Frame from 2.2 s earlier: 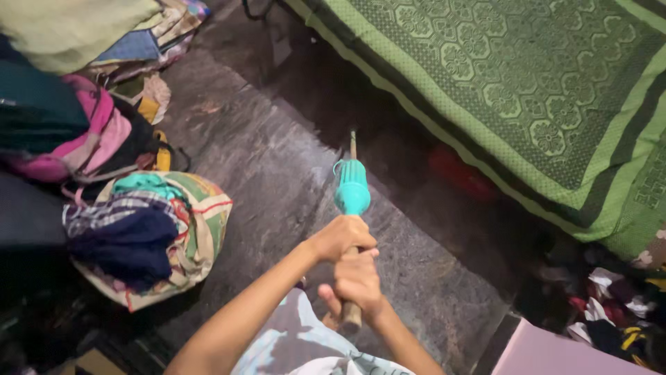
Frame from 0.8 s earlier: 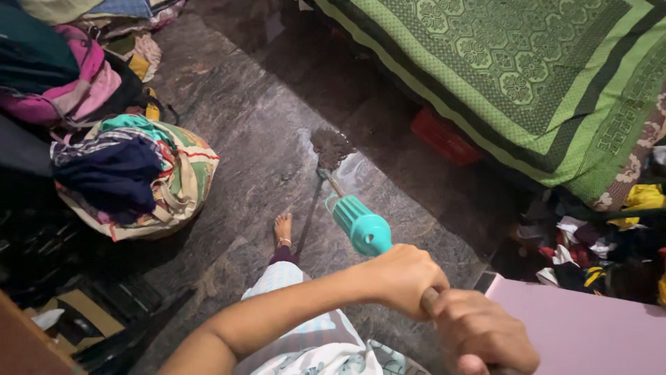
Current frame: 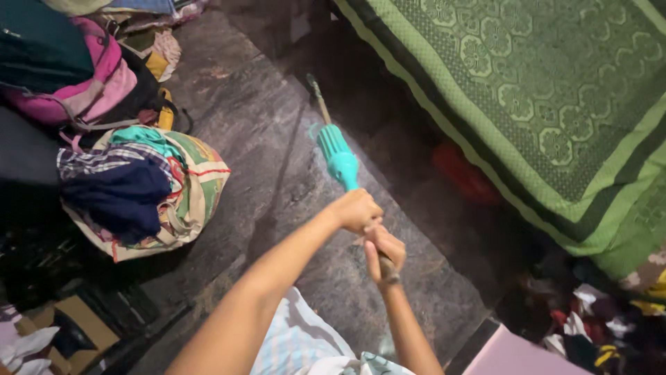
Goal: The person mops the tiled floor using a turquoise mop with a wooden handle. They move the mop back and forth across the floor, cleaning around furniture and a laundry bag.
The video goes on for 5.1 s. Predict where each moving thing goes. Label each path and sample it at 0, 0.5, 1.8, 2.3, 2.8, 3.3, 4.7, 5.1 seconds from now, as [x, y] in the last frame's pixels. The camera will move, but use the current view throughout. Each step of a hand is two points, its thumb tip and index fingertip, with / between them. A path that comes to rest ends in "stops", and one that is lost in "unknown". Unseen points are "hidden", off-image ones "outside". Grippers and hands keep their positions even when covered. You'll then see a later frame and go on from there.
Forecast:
turquoise mop with wooden handle: [341, 164] [373, 206] [376, 227] [306, 213] [427, 366] outside outside outside
left hand: [378, 224]/[371, 218] [434, 250]/[422, 248] [457, 274]/[448, 264] [358, 246]/[351, 243] outside outside outside outside
right hand: [368, 238]/[370, 245] [445, 293]/[448, 306] [491, 308]/[475, 301] [344, 312]/[361, 302] outside outside outside outside

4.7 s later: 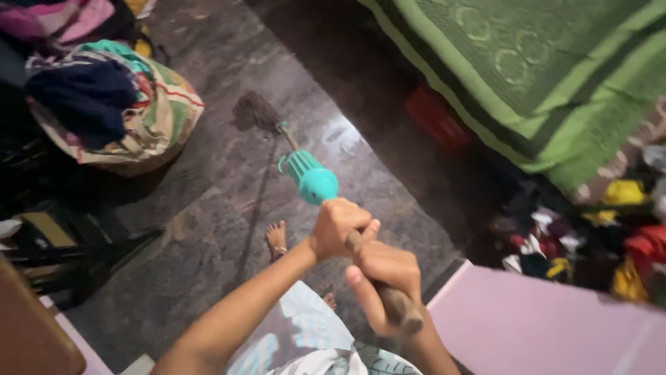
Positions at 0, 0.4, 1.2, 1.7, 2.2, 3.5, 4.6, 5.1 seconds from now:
turquoise mop with wooden handle: [315, 182] [424, 293] [418, 174] [420, 150] [391, 241] [406, 152] [400, 307] [404, 311]
left hand: [377, 222]/[357, 230] [474, 351]/[442, 347] [446, 223]/[430, 221] [456, 198]/[444, 193] [430, 305]/[408, 299] [408, 192]/[392, 183] outside outside/[437, 349]
right hand: [351, 269]/[368, 284] outside [444, 245]/[443, 254] [465, 198]/[454, 213] [438, 345]/[433, 357] [370, 188]/[377, 209] outside outside/[408, 369]

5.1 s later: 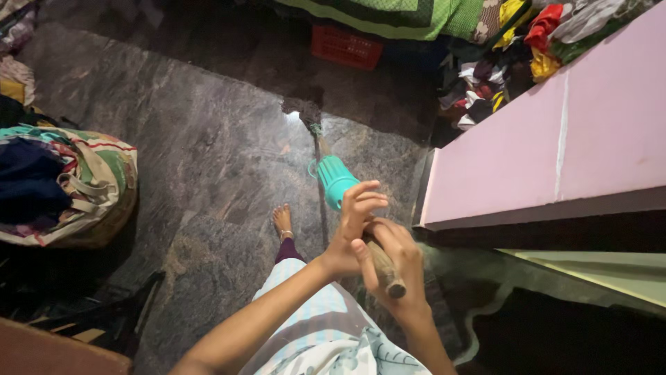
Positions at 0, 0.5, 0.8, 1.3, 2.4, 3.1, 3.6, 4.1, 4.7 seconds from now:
turquoise mop with wooden handle: [339, 186] [347, 188] [339, 169] [329, 99] [392, 225] [406, 137] [427, 106] [454, 217] [479, 326]
left hand: [391, 249]/[382, 201] [388, 238]/[377, 224] [376, 222]/[361, 215] [352, 141]/[339, 138] [412, 312]/[404, 297] [422, 192]/[412, 185] [431, 161]/[423, 151] [489, 318]/[509, 303] outside
right hand: [355, 243]/[365, 229] [368, 246]/[373, 258] [344, 228]/[355, 245] [311, 139]/[322, 153] [374, 330]/[400, 347] [394, 181]/[401, 200] [399, 149]/[408, 162] [524, 338]/[521, 328] outside

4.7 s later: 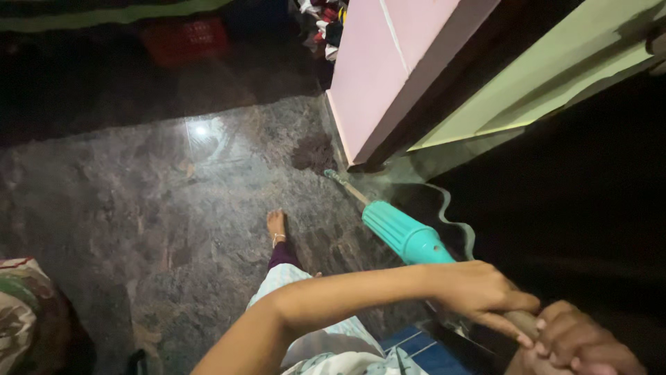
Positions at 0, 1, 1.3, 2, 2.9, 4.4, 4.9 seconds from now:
turquoise mop with wooden handle: [414, 241] [326, 144] [334, 173] [315, 245] outside outside outside
left hand: [519, 341]/[523, 316] [376, 196]/[370, 188] [400, 220]/[395, 209] [410, 227]/[405, 208] [208, 305]/[210, 318] [187, 310]/[195, 320] [113, 322]/[122, 329]
right hand: [591, 361]/[568, 355] [355, 196]/[361, 204] [384, 242]/[387, 241] [448, 280]/[438, 266] outside outside outside

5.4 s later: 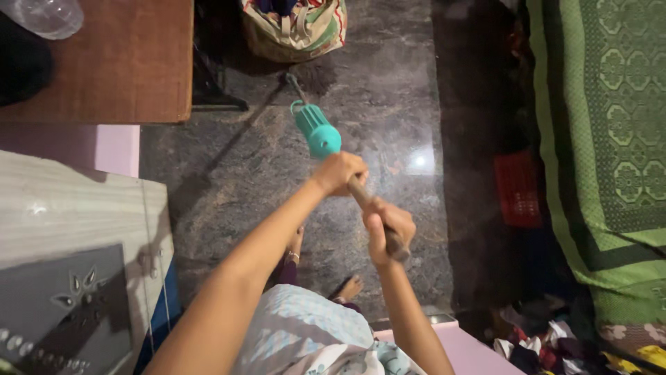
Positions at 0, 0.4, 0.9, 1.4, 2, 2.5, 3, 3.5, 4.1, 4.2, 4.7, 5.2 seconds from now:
turquoise mop with wooden handle: [322, 136] [389, 250] [399, 253] [304, 131] [289, 104] [451, 197] [464, 167] [422, 38] [432, 12] [441, 15] outside outside
left hand: [362, 178]/[357, 176] [454, 290]/[446, 287] [491, 275]/[472, 275] [372, 159]/[361, 162] [362, 146]/[349, 151] [515, 248]/[487, 246] [486, 214]/[468, 213] [436, 99]/[424, 98] [458, 87]/[450, 80] [465, 98]/[455, 85] [496, 6]/[500, 4] outside
right hand: [370, 212]/[373, 226] outside [659, 369]/[631, 364] [407, 186]/[403, 192] [380, 177]/[390, 204] [628, 334]/[602, 347] [562, 284]/[552, 286] [423, 104]/[438, 118] [452, 54]/[451, 69] [458, 57]/[460, 77] outside outside

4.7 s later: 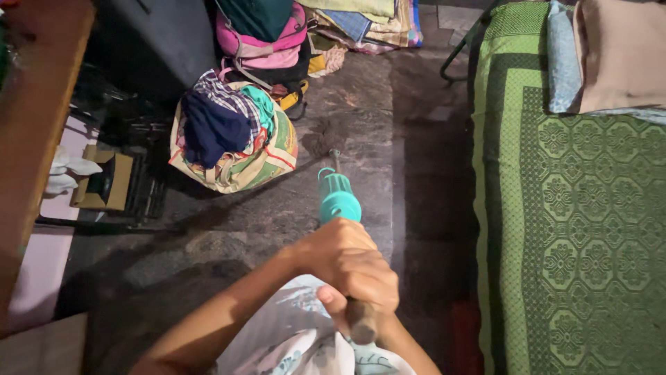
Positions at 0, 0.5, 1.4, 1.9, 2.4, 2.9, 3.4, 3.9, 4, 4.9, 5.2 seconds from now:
turquoise mop with wooden handle: [339, 205] [331, 104] [348, 258] [339, 209] [339, 111] [354, 172] [329, 351] [362, 215] [370, 190] [396, 186] [391, 284]
left hand: [364, 304]/[371, 295] [349, 167]/[337, 162] [378, 355]/[376, 329] [361, 286]/[339, 272] [343, 170]/[328, 164] [376, 241]/[357, 235] outside [359, 291]/[345, 279] [366, 259]/[354, 249] [400, 237]/[389, 229] [402, 348]/[378, 339]
right hand: [322, 288]/[348, 299] [308, 154]/[324, 171] outside [317, 308]/[336, 330] [294, 161]/[305, 179] [336, 242]/[342, 268] outside [304, 289]/[318, 311] [319, 244]/[332, 263] [359, 236]/[367, 248] [341, 355]/outside

